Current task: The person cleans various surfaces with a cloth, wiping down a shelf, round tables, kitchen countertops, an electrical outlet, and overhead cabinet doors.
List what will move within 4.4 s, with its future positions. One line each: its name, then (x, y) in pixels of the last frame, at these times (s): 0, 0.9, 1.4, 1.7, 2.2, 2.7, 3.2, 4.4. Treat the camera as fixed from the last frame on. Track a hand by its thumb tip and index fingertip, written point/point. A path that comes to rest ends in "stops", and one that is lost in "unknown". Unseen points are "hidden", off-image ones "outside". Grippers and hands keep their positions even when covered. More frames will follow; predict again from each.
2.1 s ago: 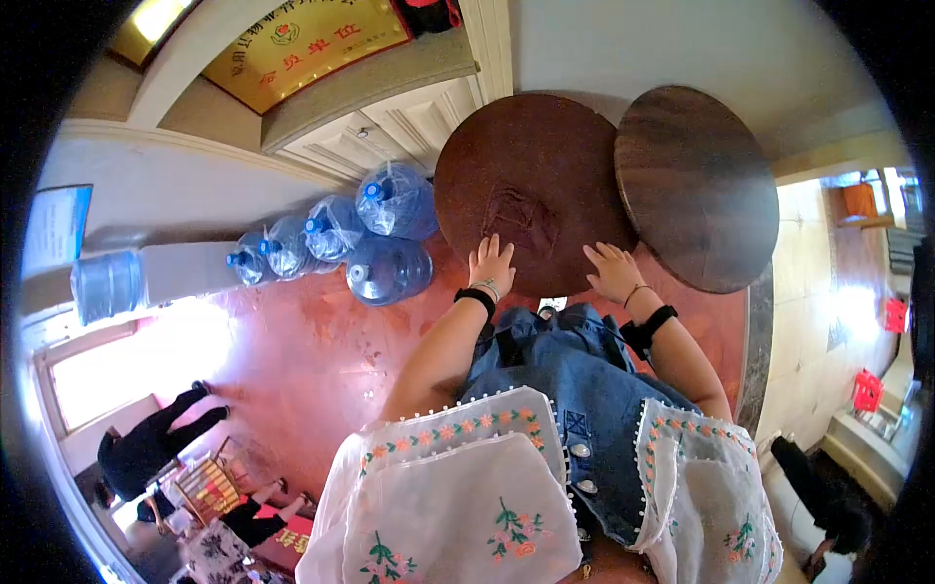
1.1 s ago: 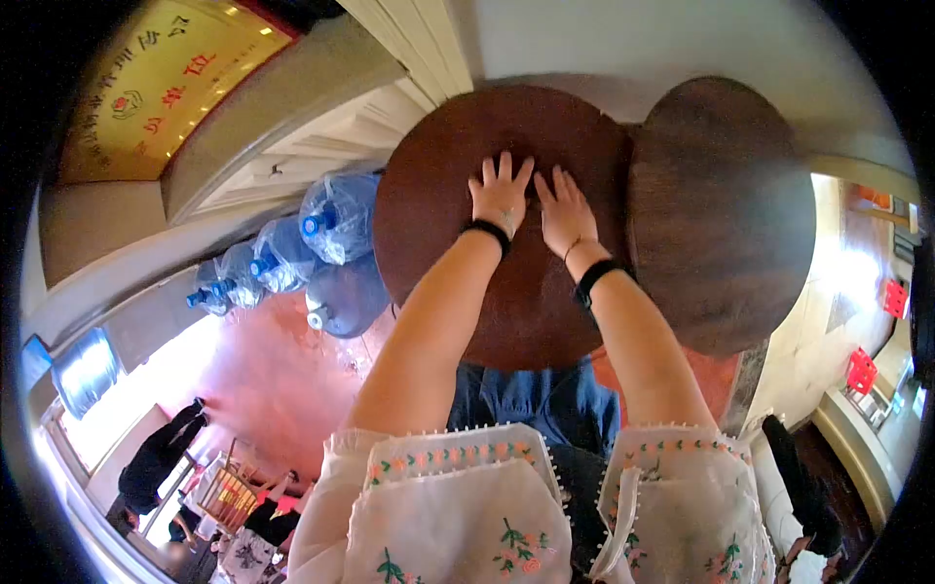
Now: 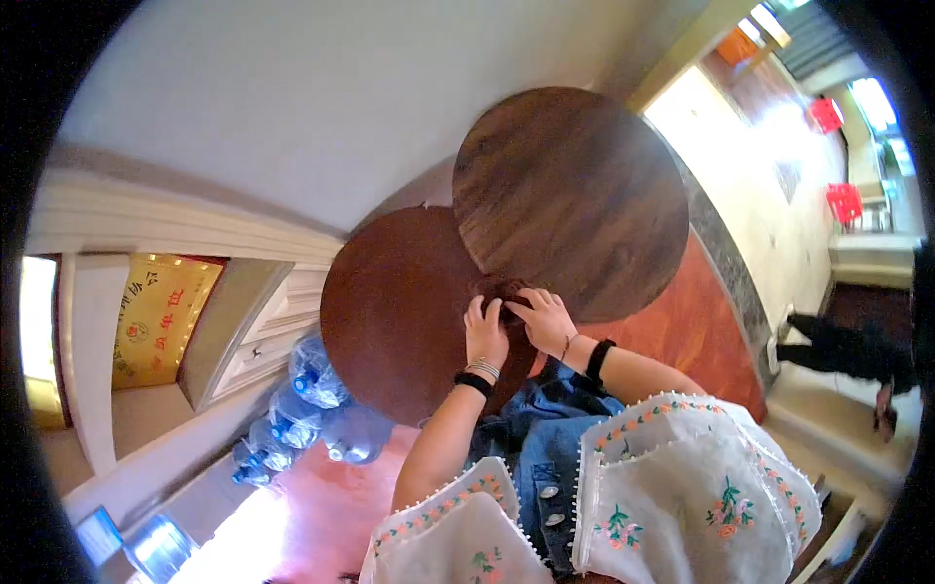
dark maroon cloth: (504, 296) (614, 238) (574, 332) (576, 306) (649, 235) (764, 196) (774, 198) (795, 195)
left hand: (496, 324)/(495, 299) (605, 267)/(614, 244) (553, 346)/(546, 330) (577, 313)/(565, 305) (651, 239)/(643, 234) (746, 210)/(743, 197) (759, 207)/(759, 196) (779, 203)/(784, 192)
right hand: (527, 319)/(509, 303) (637, 269)/(625, 247) (597, 343)/(578, 333) (669, 285)/(656, 269) (771, 250)/(768, 237) (769, 219)/(764, 186) (779, 211)/(770, 200) (797, 209)/(790, 199)

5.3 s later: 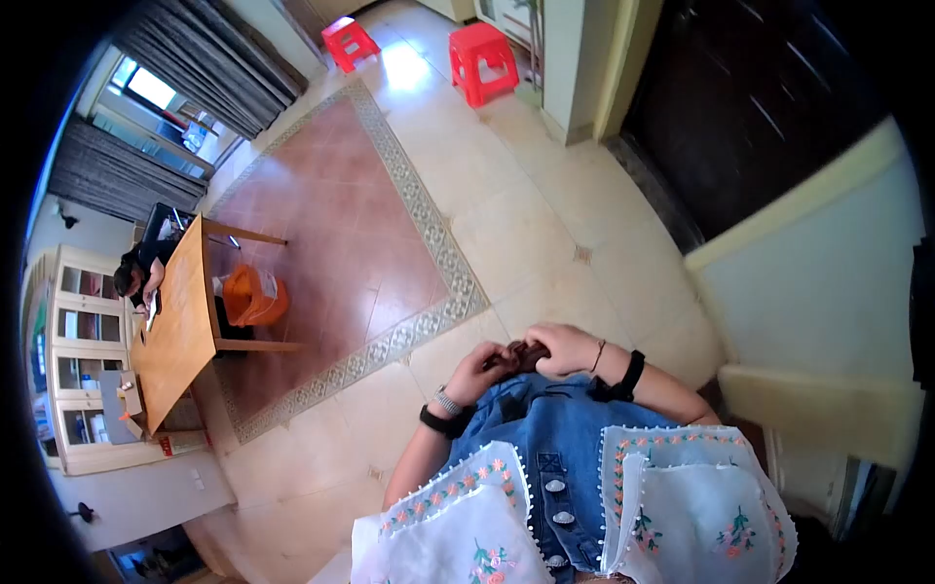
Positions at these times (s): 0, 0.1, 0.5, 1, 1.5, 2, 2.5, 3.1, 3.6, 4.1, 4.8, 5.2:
dark maroon cloth: (523, 355) (513, 363) (527, 371) (510, 367) (481, 346) (501, 273) (503, 180) (555, 131) (597, 135) (662, 130) (665, 145) (651, 124)
left hand: (501, 373)/(504, 363) (489, 372)/(491, 363) (522, 374)/(524, 367) (491, 369)/(491, 363) (465, 346)/(465, 341) (481, 269)/(483, 264) (484, 184)/(488, 177) (547, 127)/(552, 125) (595, 126)/(601, 127) (652, 127)/(664, 122) (661, 149)/(669, 144) (643, 124)/(651, 119)
right hand: (535, 368)/(530, 353) (528, 368)/(522, 353) (552, 378)/(549, 368) (519, 367)/(515, 357) (492, 351)/(486, 339) (508, 277)/(505, 267) (513, 188)/(512, 180) (561, 140)/(564, 135) (606, 141)/(611, 136) (663, 139)/(670, 132) (660, 153)/(669, 148) (641, 129)/(651, 124)

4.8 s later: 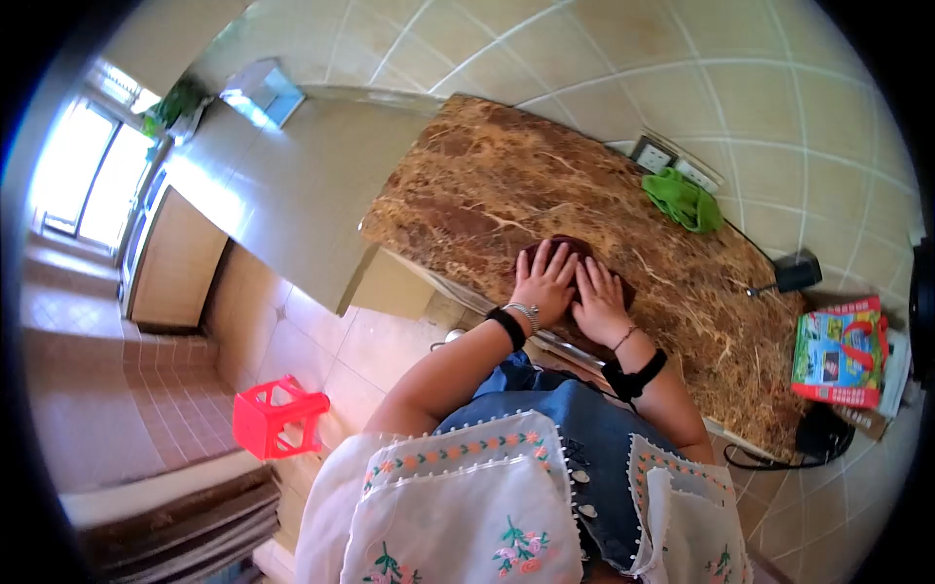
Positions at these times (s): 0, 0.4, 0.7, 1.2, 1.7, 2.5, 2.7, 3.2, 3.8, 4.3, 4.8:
dark maroon cloth: (576, 266) (503, 232) (424, 203) (423, 186) (449, 225) (631, 328) (627, 319) (541, 284) (471, 218) (479, 195) (560, 223)
left hand: (578, 290)/(581, 256) (491, 253)/(491, 220) (432, 229)/(424, 199) (427, 206)/(417, 179) (468, 253)/(454, 223) (626, 365)/(635, 325) (619, 364)/(630, 326) (537, 321)/(536, 283) (484, 241)/(477, 209) (490, 217)/(481, 186) unknown
right hand: (582, 302)/(587, 263) (495, 266)/(499, 224) (435, 239)/(433, 199) (433, 215)/(427, 181) (474, 259)/(464, 223) (623, 365)/(637, 330) (620, 363)/(635, 327) (542, 327)/(544, 283) (490, 250)/(486, 208) unknown

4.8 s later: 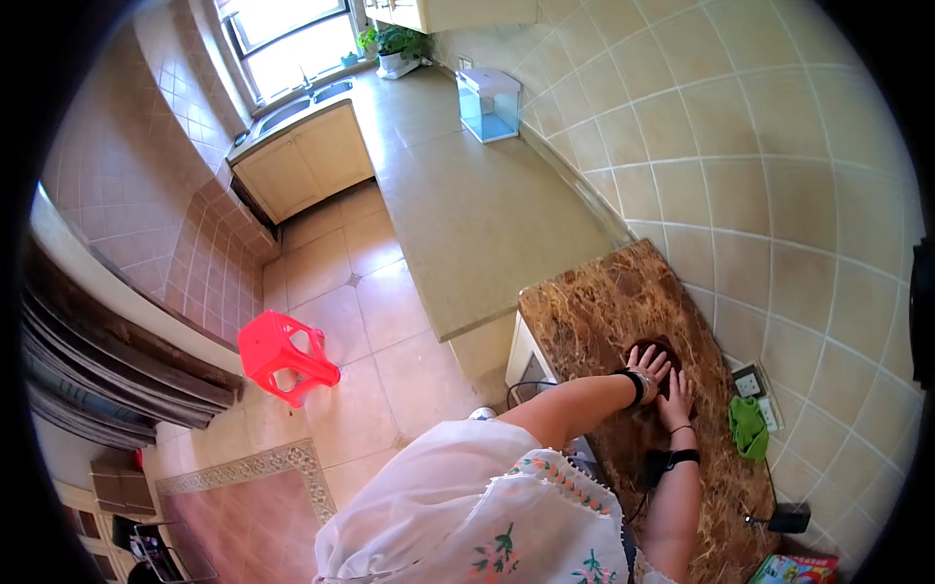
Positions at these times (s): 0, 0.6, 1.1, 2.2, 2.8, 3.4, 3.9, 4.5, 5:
dark maroon cloth: (662, 365) (680, 460) (655, 454) (598, 314) (662, 412) (677, 505) (629, 409) (575, 302) (614, 283)
right hand: (660, 396)/(675, 367) (657, 494)/(684, 473) (624, 487)/(655, 463) (599, 343)/(610, 310) (657, 449)/(678, 418) (654, 518)/(683, 501) (606, 438)/(630, 408) (564, 329)/(582, 301) (605, 300)/(619, 279)

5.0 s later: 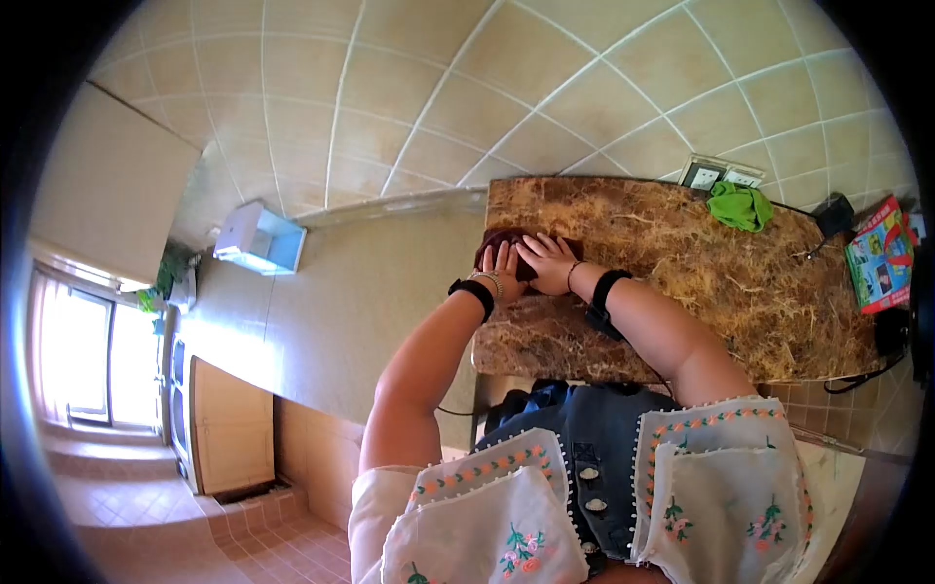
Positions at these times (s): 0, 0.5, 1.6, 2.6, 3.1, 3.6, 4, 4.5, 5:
dark maroon cloth: (520, 254) (531, 202) (681, 213) (773, 347) (764, 357) (723, 251) (717, 228) (704, 203) (711, 205)
green cloth: (739, 206) (739, 206) (739, 206) (739, 206) (739, 206) (739, 206) (769, 204) stops
left hand: (527, 288)/(513, 251) (521, 231)/(513, 198) (678, 239)/(672, 205) (763, 393)/(774, 350) (750, 351)/(747, 337) (622, 322)/(614, 301) (551, 333)/(543, 314) (558, 338)/(556, 317) (557, 335)/(554, 316)
right hand: (534, 279)/(519, 246) (516, 224)/(520, 192) (690, 240)/(686, 205) (777, 386)/(781, 351) (769, 350)/(767, 334) (724, 214)/(704, 216) (749, 193)/(737, 201) (701, 173)/(708, 178) (717, 177)/(723, 182)

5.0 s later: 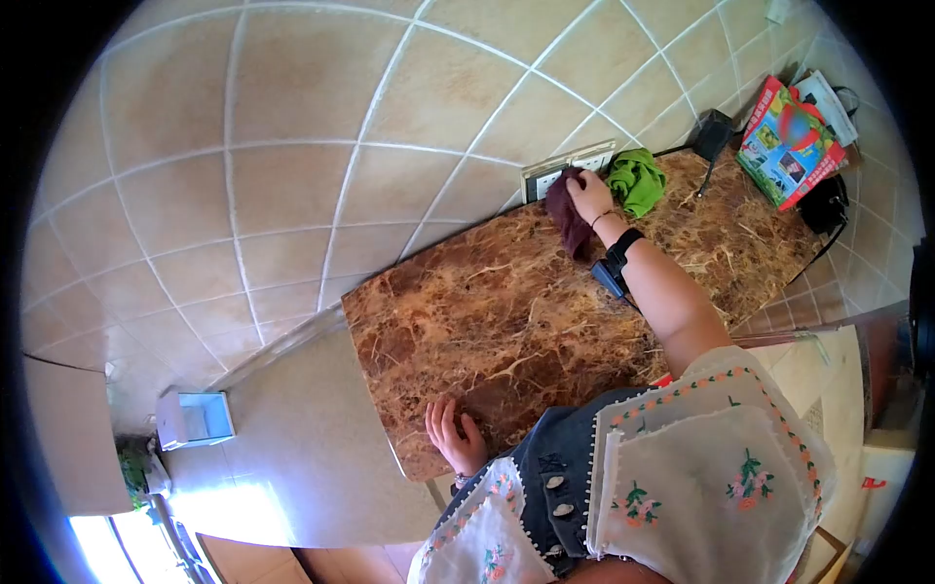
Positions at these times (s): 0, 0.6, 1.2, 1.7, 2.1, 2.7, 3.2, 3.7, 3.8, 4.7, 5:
dark maroon cloth: (568, 209) (563, 214) (545, 220) (545, 213) (567, 217) (497, 238) (536, 224) (526, 244) (522, 264) (566, 313) (607, 303)
left hand: (462, 416)/(451, 401) (459, 422)/(446, 409) (456, 424)/(444, 411) (460, 421)/(449, 406) (458, 421)/(447, 408) (458, 421)/(448, 408) (461, 420)/(451, 406) (459, 420)/(449, 409) (459, 420)/(451, 408) (585, 368)/(567, 325) (630, 356)/(616, 311)
right hand: (564, 179)/(573, 179) (559, 189)/(567, 191) (553, 187)/(559, 187) (543, 188)/(551, 190) (570, 183)/(575, 185) (502, 227)/(502, 226) (550, 189)/(551, 192) (525, 240)/(508, 233) (533, 258)/(510, 251) (567, 334)/(540, 311) (619, 327)/(593, 302)

